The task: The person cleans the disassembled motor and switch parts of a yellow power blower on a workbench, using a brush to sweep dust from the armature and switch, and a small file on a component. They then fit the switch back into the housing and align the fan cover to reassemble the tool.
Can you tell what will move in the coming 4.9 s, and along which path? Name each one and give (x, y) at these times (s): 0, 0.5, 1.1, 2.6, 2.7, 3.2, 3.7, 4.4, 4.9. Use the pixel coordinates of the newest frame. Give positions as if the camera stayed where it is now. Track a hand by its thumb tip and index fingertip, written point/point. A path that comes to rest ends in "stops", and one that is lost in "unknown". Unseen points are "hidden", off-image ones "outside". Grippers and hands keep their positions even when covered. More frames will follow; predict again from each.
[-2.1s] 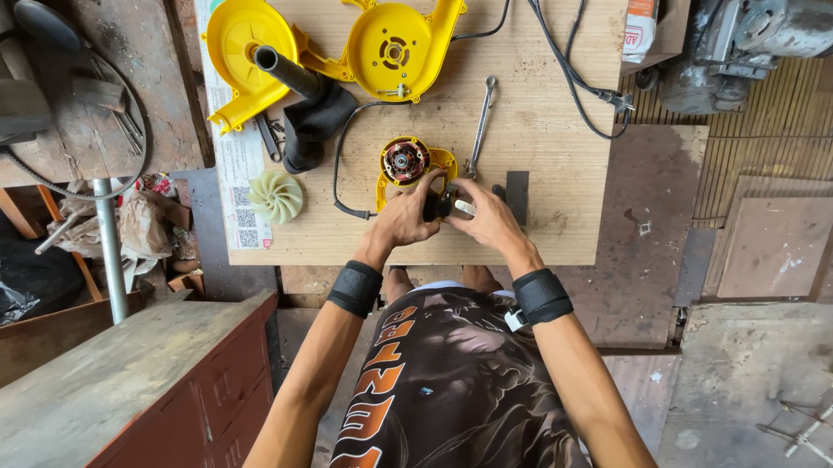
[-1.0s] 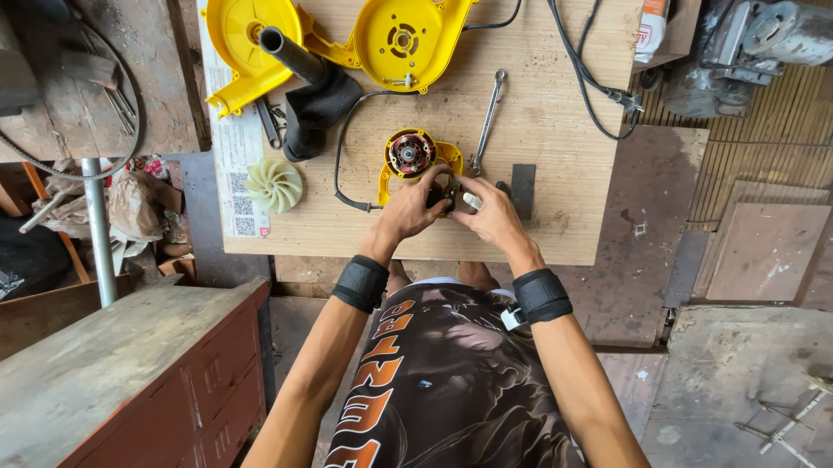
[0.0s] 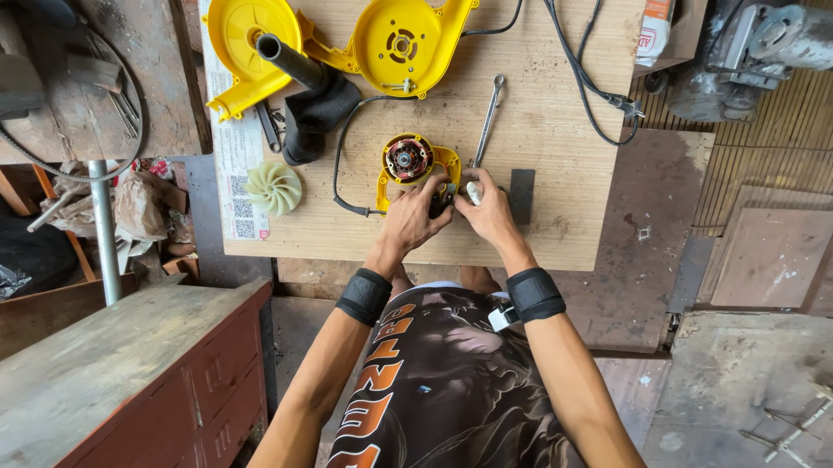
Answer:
white-handled paintbrush: (475, 195) (481, 191) (510, 169) (525, 154) stops
small black-handled file tool: (499, 203) (499, 203) (499, 203) (499, 203) (499, 203) (499, 203) (499, 203) (499, 203) (472, 214)
left hand: (449, 212)/(445, 177) (447, 211)/(444, 179) (449, 211)/(445, 181) (447, 213)/(439, 177) (446, 212)/(438, 177) (447, 213)/(428, 172) (443, 214)/(428, 173) (444, 212)/(430, 174) (444, 214)/(436, 178)
right hand: (455, 198)/(465, 173) (456, 193)/(463, 174) (496, 166)/(503, 159) (455, 185)/(455, 180) (453, 188)/(452, 184) (450, 187)/(451, 180) (449, 192)/(449, 182) (445, 188)/(448, 181) (482, 201)/(497, 187)

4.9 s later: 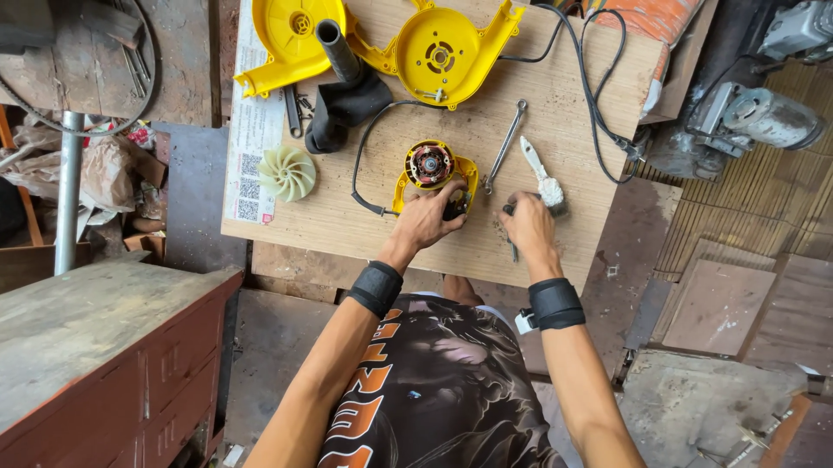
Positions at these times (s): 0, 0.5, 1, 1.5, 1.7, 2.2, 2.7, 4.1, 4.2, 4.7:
small black-handled file tool: (509, 218) (507, 213) (489, 213) (476, 215) stops
right hand: (498, 214)/(512, 203) (523, 207)/(519, 200) (499, 219)/(501, 207) (485, 220)/(491, 206) stops

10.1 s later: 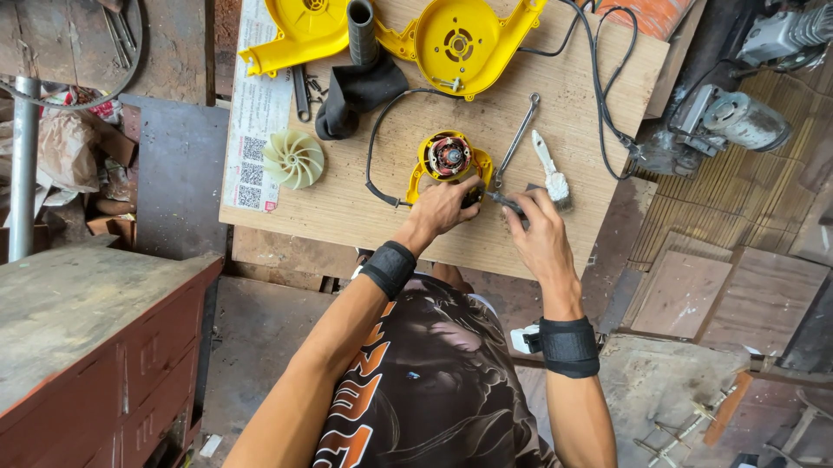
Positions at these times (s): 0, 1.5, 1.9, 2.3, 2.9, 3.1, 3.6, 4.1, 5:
small black-handled file tool: (505, 202) (499, 199) (500, 200) (531, 192) (500, 192) (498, 194) (498, 210) stops
left hand: (479, 207)/(478, 179) (479, 207)/(479, 180) (480, 207)/(479, 179) (478, 205)/(477, 178) (473, 209)/(475, 176) (472, 210)/(474, 176) (472, 212)/(471, 176) (469, 212)/(472, 166) (472, 205)/(471, 157)
right hand: (504, 211)/(508, 197) (500, 208)/(504, 193) (504, 207)/(505, 195) (523, 195)/(533, 188) (490, 209)/(501, 207) (491, 204)/(501, 205) (477, 190)/(484, 186) (479, 191)/(482, 182) (476, 184)/(477, 175)

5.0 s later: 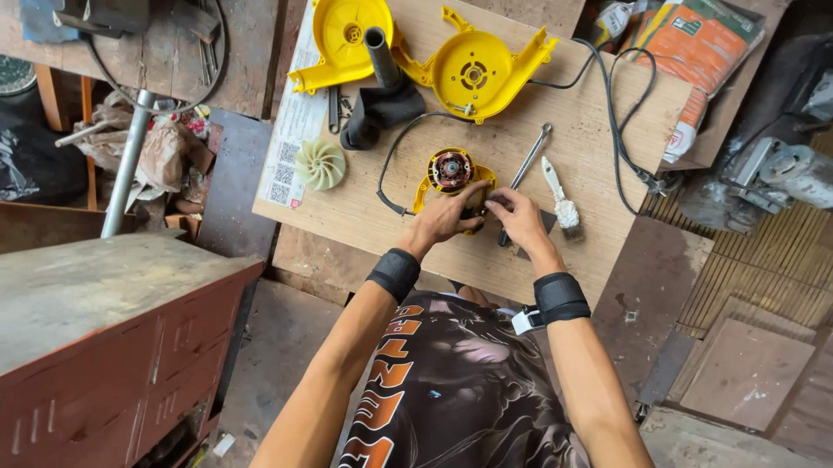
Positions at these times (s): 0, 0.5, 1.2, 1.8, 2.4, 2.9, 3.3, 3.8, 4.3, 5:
white-handled paintbrush: (561, 199) (561, 199) (561, 199) (561, 199) (561, 199) (561, 199) (561, 199) (547, 181) (564, 187) (553, 175)
yellow motor housing with armature: (454, 183) (460, 187) (465, 203) stops
black switch assembly: (475, 211) (477, 217) (479, 232) stops
left hand: (482, 222)/(484, 177) (481, 225)/(488, 184) (380, 185)/(384, 174) (379, 185)/(381, 155) (364, 239)/(362, 221) (379, 246)/(368, 217) (375, 241)/(366, 219) (350, 265)/(346, 264) (378, 230)/(374, 223) (435, 124)/(434, 123)
right hand: (489, 204)/(491, 196) (519, 218)/(518, 209) (519, 226)/(519, 218) (524, 240)/(530, 233) (571, 284)/(578, 275) (560, 294)/(579, 286) (562, 286)/(578, 277) (547, 201)/(560, 186) (561, 205)/(572, 192) (540, 178)/(551, 181)

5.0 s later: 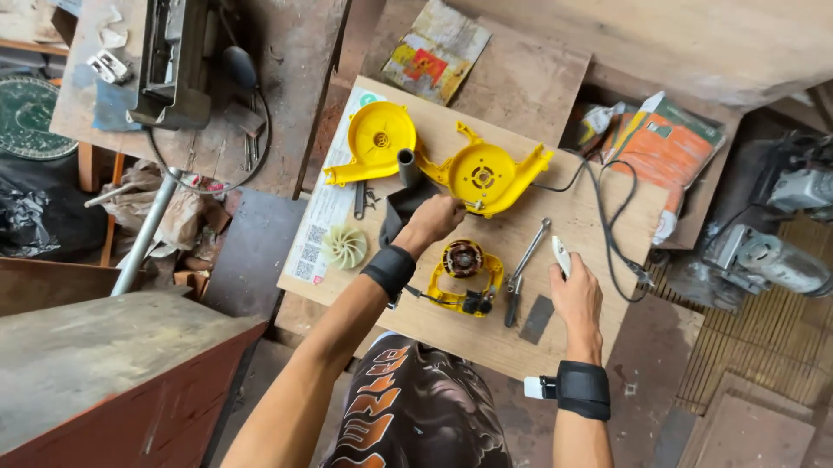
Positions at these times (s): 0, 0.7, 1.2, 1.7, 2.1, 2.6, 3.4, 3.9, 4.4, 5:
white-handled paintbrush: (564, 260) (491, 196) (552, 223) (599, 306) (602, 307) (578, 252) (608, 299) (594, 293) (578, 268) (558, 268)
small metal part: (476, 205) (476, 205) (476, 205) (492, 196) (503, 190) (552, 221) hidden hidden hidden hidden
left hand: (463, 213)/(461, 210) (391, 227)/(392, 225) (464, 217)/(463, 213) (506, 205)/(513, 210) (501, 201)/(500, 202) (567, 234)/(574, 226) (516, 210)/(517, 205) (503, 212)/(497, 206) (516, 219)/(521, 202) (519, 227)/(517, 219)
right hand: (554, 265)/(563, 267) (486, 202)/(496, 197) (542, 223)/(552, 223) (593, 304)/(599, 308) (598, 306)/(602, 312) (578, 253)/(583, 235) (603, 304)/(610, 304) (594, 296)/(598, 294) (581, 271)/(589, 262) (559, 275)/(565, 261)

